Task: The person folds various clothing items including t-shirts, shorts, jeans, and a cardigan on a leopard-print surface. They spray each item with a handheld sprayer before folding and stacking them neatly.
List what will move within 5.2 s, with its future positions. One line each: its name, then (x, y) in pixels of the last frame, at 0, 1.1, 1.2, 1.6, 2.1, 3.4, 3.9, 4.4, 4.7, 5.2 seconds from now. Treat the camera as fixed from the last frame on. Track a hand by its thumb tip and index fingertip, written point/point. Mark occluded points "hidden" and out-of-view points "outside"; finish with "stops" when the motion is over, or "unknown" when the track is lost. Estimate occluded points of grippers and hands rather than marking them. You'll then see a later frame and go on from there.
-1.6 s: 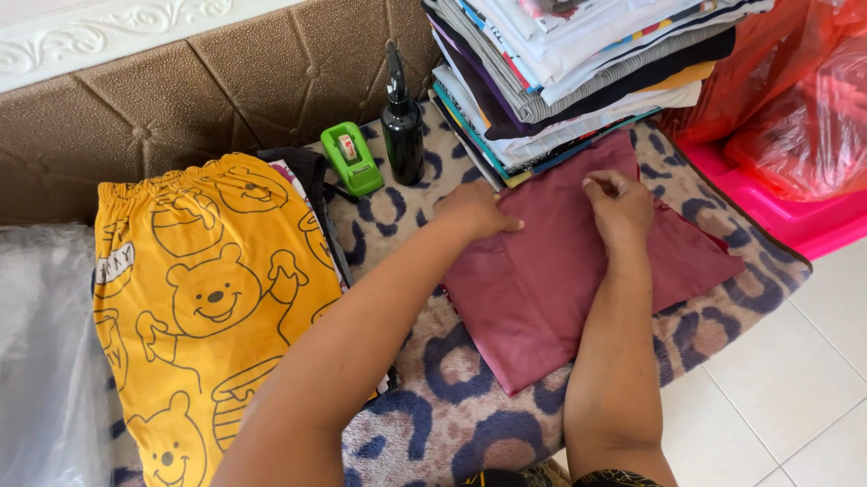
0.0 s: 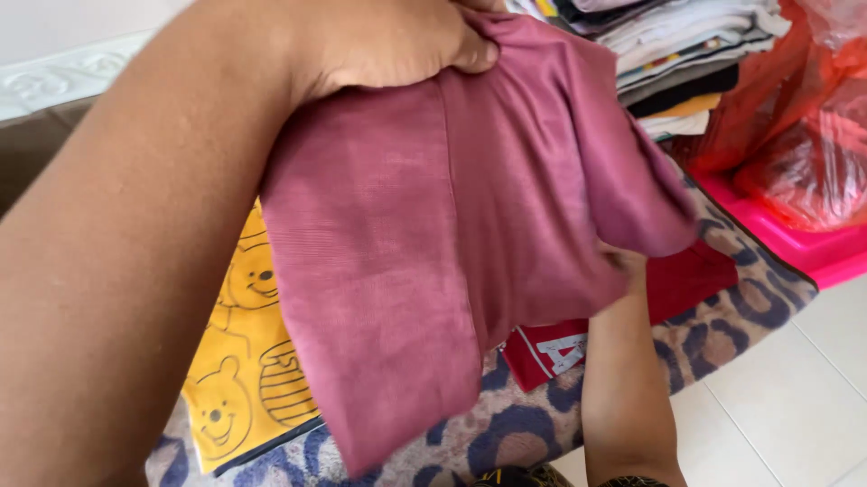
folded pink top: (454, 230) (281, 264) (287, 256) (278, 246) (240, 283) (253, 273) (254, 281) stops
black spray bottle: (422, 140) (422, 140) (422, 140) (422, 140) (422, 140) (422, 140) (422, 140) (422, 140) (422, 140) (457, 128)
left hand: (482, 5)/outside (165, 296)/(178, 268) (173, 271)/(189, 269) (172, 244)/(164, 230) (159, 335)/(91, 289) (164, 288)/(105, 249) (220, 150)/(141, 121) (192, 210)/(156, 181) (162, 266)/(137, 239) (164, 284)/(122, 239)
right hand: (631, 253)/(592, 175) (314, 170)/(328, 162) (325, 159)/(342, 159) (300, 156)/(314, 130) (355, 280)/(346, 191) (359, 307)/(351, 221) (247, 164)/(228, 116) (273, 188)/(274, 147) (451, 113)/(498, 76) (468, 110)/(521, 66)

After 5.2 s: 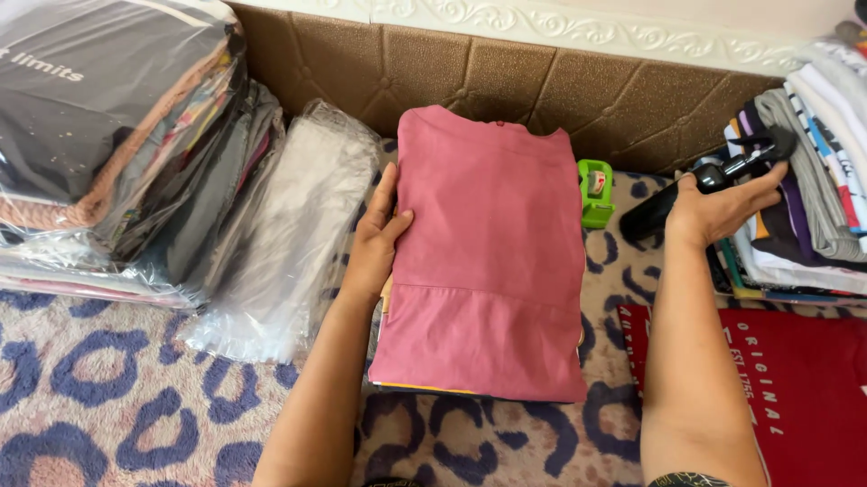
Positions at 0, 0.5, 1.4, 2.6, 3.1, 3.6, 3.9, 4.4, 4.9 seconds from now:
red printed t-shirt: (772, 399) (772, 399) (772, 399) (772, 399) (772, 399) (772, 399) (745, 388) (758, 388) (763, 390)
black spray bottle: (684, 193) (658, 234) (673, 203) (678, 195) stops
left hand: (409, 217)/(394, 169) (384, 196)/(394, 167) (390, 194)/(403, 166) (476, 138)/(428, 88) (476, 253)/(443, 192) (669, 407)/(670, 301) (663, 374)/(622, 311) (669, 342)/(659, 336) (708, 367)/(712, 364)
right hand: (693, 181)/(787, 163) (676, 199)/(696, 164) (692, 157)/(715, 152) (539, 152)/(549, 113) (495, 293)/(497, 233) (691, 277)/(710, 252) (838, 345)/outside (841, 366)/outside (850, 382)/(864, 374)

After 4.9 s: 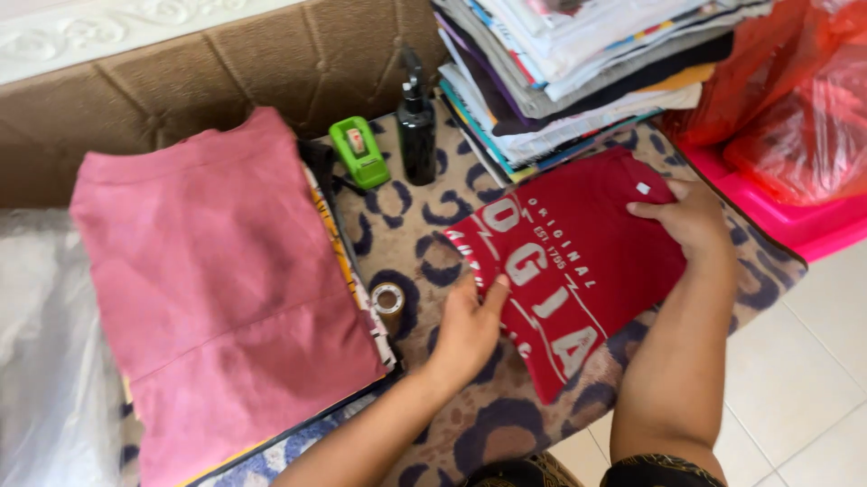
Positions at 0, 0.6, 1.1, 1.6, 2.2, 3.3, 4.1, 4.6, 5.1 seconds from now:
red printed t-shirt: (569, 264) (208, 277) (243, 301) (225, 323) (171, 332) outside (188, 338) (198, 320) (204, 291)
left hand: (502, 283)/(509, 274) outside/(196, 449) outside/(54, 427) (81, 379)/(62, 335) outside/(40, 396) unknown
right hand: (637, 210)/(646, 195) (278, 6)/outside (186, 145)/(180, 105) (252, 181)/(256, 162) (265, 197)/(261, 150) outside (376, 328)/(341, 296) (340, 231)/(326, 186) (285, 171)/(257, 128)

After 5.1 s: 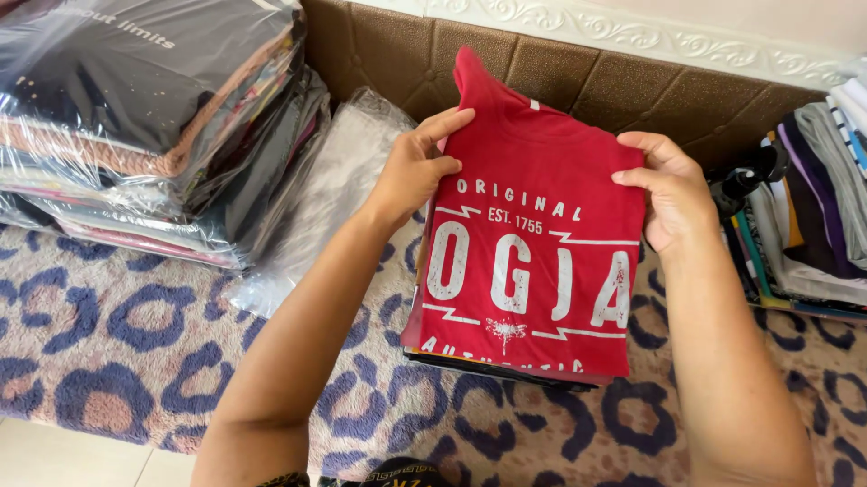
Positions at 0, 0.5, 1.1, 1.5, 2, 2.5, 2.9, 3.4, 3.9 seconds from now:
red printed t-shirt: (528, 233) (519, 242) (521, 249) stops
black spray bottle: (729, 191) (729, 191) (729, 191) (729, 191) (729, 191) (694, 223) (654, 319) (707, 212) (701, 194)
left hand: (452, 168)/(474, 116) (444, 171)/(444, 142) (494, 179)/(462, 101) (529, 175)/(496, 147) (476, 184)/(445, 152) (438, 164)/(434, 142) (427, 158)/(452, 145) (452, 176)/(460, 160) (409, 174)/(422, 163)
right hand: (622, 182)/(623, 142) (615, 205)/(609, 179) (637, 199)/(657, 153) (532, 178)/(524, 148) (587, 188)/(612, 151) (689, 205)/(721, 160) (618, 330)/(621, 308) (728, 167)/(741, 173) (671, 230)/(679, 210)

